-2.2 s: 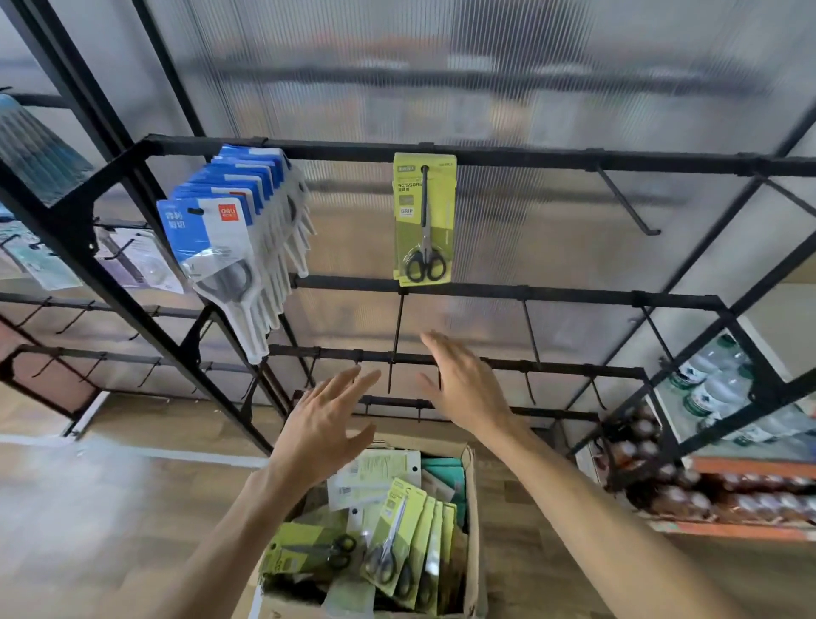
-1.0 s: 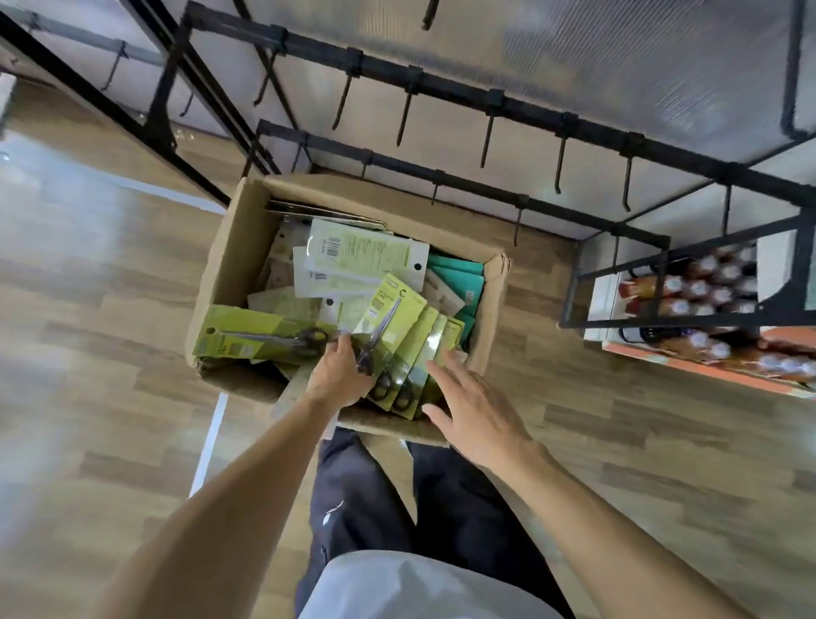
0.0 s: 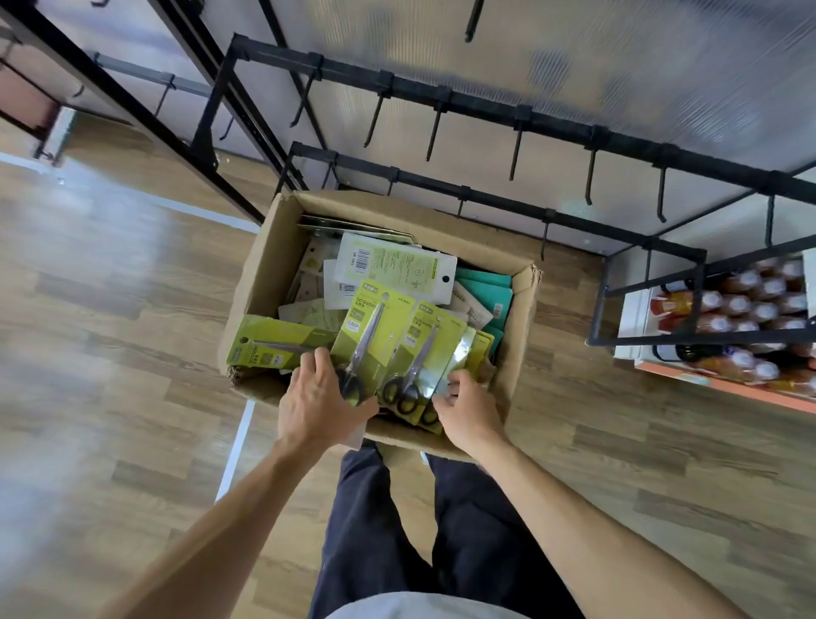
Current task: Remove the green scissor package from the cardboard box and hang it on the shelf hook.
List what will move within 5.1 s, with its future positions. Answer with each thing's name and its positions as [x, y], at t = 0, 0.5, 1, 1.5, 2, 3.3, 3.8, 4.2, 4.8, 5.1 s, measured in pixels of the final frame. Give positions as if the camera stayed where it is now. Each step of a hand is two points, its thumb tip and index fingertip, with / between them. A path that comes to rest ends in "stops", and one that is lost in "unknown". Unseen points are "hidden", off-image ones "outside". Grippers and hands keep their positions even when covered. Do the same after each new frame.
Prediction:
green scissor package: [369, 338] [347, 341] [331, 342] [268, 248] outside hidden outside outside hidden outside
green scissor package: [423, 357] [410, 355] [407, 358] [385, 283] hidden hidden hidden hidden hidden hidden
left hand: [380, 399]/[332, 366] [360, 404]/[312, 367] [340, 408]/[293, 367] [279, 370]/[207, 274] [216, 39]/outside unknown
right hand: [436, 394]/[447, 378] [441, 372]/[437, 375] [424, 367]/[427, 372] [459, 320]/[465, 336] unknown

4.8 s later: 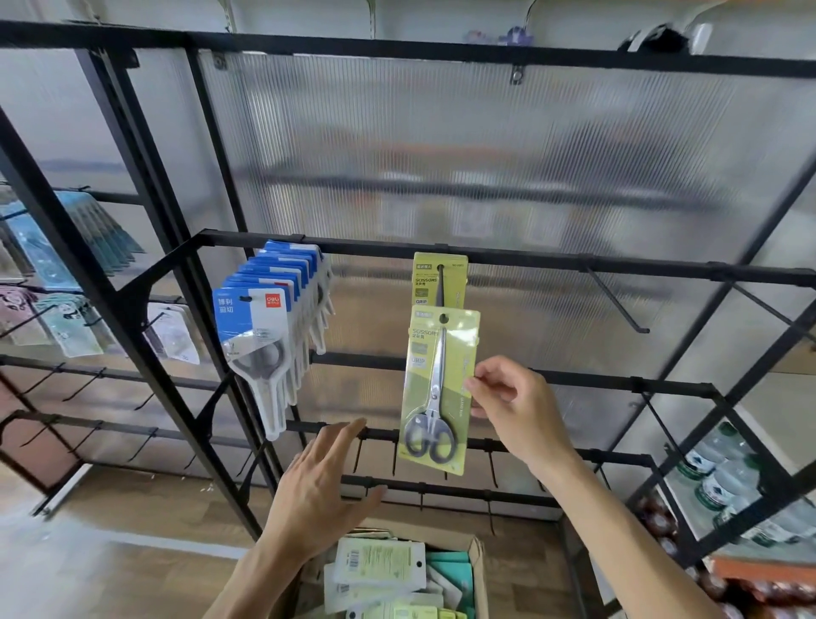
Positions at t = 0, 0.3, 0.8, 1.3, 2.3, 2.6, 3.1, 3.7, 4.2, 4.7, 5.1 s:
green scissor package: [439, 388] [431, 359] [437, 313] [443, 321] stops
green scissor package: outside outside outside outside outside outside outside outside [351, 586] [363, 410] [365, 376]
green scissor package: hidden hidden hidden outside outside outside outside outside [417, 594] [423, 426] [436, 390]
left hand: [385, 487]/[365, 417] [390, 483]/[370, 415] [379, 474]/[363, 410] [389, 606]/[378, 537] outside outside outside outside outside/[323, 607] [372, 464]/[338, 426] [375, 441]/[338, 402]
right hand: [468, 381]/[471, 386] [462, 349]/[463, 351] [455, 316]/[470, 310] [449, 548]/[460, 496] outside outside outside outside [433, 615]/[439, 618] [443, 459]/[453, 461] [460, 417]/[465, 412]

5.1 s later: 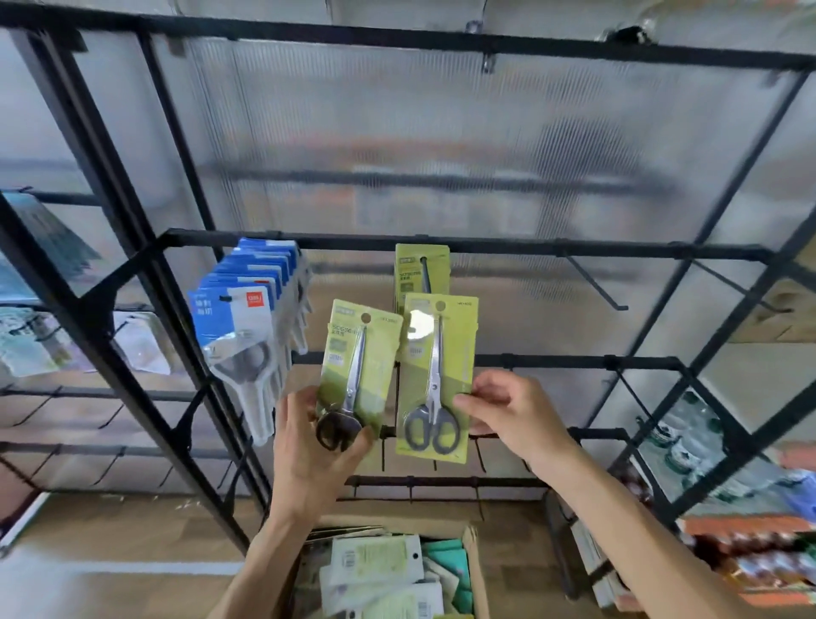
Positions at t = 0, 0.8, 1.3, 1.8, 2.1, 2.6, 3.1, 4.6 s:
green scissor package: [357, 370] [372, 370] [367, 374] [416, 376] [424, 377] [420, 313] [423, 300] [423, 300]
green scissor package: [437, 376] [430, 309] [461, 293] [461, 293] [461, 293] hidden hidden hidden
left hand: [372, 434]/[332, 398] [375, 429]/[333, 385] [374, 438]/[333, 397] [409, 429]/[369, 364] [390, 417]/[359, 354] [394, 409]/[371, 350] [372, 618]/[358, 562] outside
right hand: [456, 403]/[460, 398] [434, 344]/[452, 334] [404, 390]/[406, 380] [449, 365]/[449, 367] [450, 357]/[455, 362] [442, 300]/[450, 306] [449, 581]/[463, 532] outside

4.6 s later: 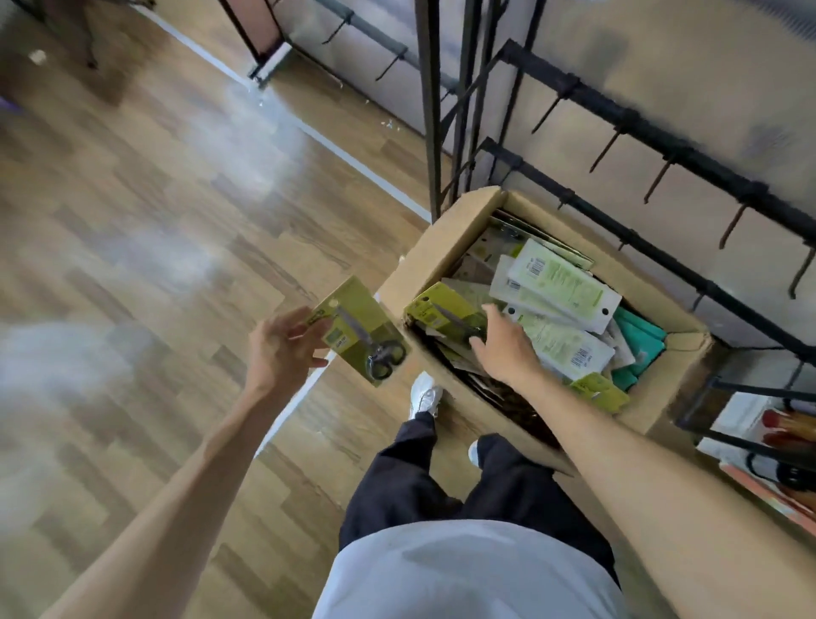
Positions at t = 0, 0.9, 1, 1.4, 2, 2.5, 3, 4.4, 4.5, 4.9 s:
green scissor package: [360, 329] [456, 311] [536, 294] hidden hidden hidden hidden hidden hidden hidden
green scissor package: [446, 313] [572, 310] [649, 314] outside hidden hidden hidden hidden hidden hidden
left hand: [327, 321]/[329, 318] [430, 286]/[433, 294] [496, 259]/[488, 269] outside outside outside outside unknown
right hand: [473, 335]/[485, 308] [594, 327]/[605, 336] [682, 339]/[684, 345] outside unknown

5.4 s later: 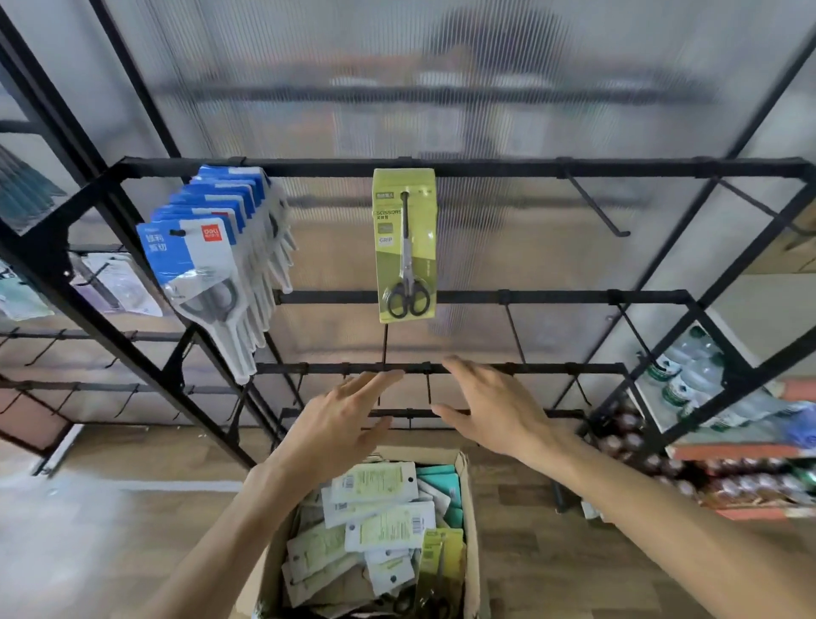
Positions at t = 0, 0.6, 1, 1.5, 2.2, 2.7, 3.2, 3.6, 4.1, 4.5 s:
green scissor package: [440, 568] [440, 568] [440, 568] [442, 555] [431, 548] [325, 555] [314, 563] [306, 565] [300, 564] [304, 503]
green scissor package: [390, 526] [390, 526] [390, 526] [390, 526] [390, 526] [390, 526] [390, 526] [380, 530] [389, 518] [385, 458]
left hand: [392, 414]/[402, 365] [405, 587]/[408, 546] [421, 576]/[415, 558] [425, 576]/[423, 571] [419, 563]/[423, 561] [312, 586]/[315, 582] [301, 593]/[304, 587] [293, 592]/[296, 588] [292, 585]/[294, 585] [285, 512]/[286, 509]
right hand: [434, 405]/[441, 354] [475, 566]/[474, 508] [481, 572]/[477, 516] [498, 593]/[487, 549] [484, 611]/[473, 570] [418, 558]/[413, 537] [454, 533]/[451, 540] [407, 548]/[393, 516] [412, 516]/[413, 510] [418, 460]/[416, 461]

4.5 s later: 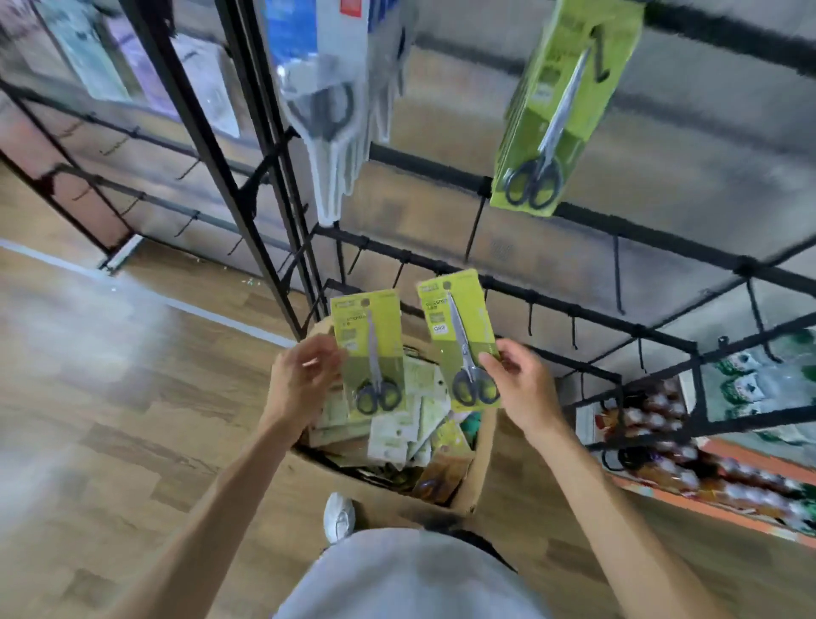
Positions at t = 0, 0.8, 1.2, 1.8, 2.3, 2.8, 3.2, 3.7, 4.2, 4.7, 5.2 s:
green scissor package: [370, 354] [432, 186] [417, 184] [447, 182] [474, 201] [549, 190] [549, 130] [562, 124] [562, 124] hidden hidden
green scissor package: [462, 340] [623, 163] [644, 158] [649, 87] hidden hidden hidden hidden hidden hidden hidden
left hand: [340, 357]/[344, 355] [389, 180]/[403, 184] [374, 177]/[392, 176] [409, 174]/[421, 175] [441, 184]/[447, 184] [503, 191]/[508, 140] [509, 201]/[536, 122] [420, 285]/[440, 224] [363, 431]/[371, 389] [387, 388]/[399, 369] [374, 367]/[380, 368]
right hand: [482, 354]/[481, 355] [581, 216]/[581, 207] [581, 209]/[579, 204] [580, 151]/[613, 154] [533, 198]/[534, 193] [616, 168]/[613, 167] [607, 112]/[605, 112] [518, 255]/[535, 222] [450, 406]/[462, 369] [437, 428]/[445, 403] [438, 431]/[443, 410]

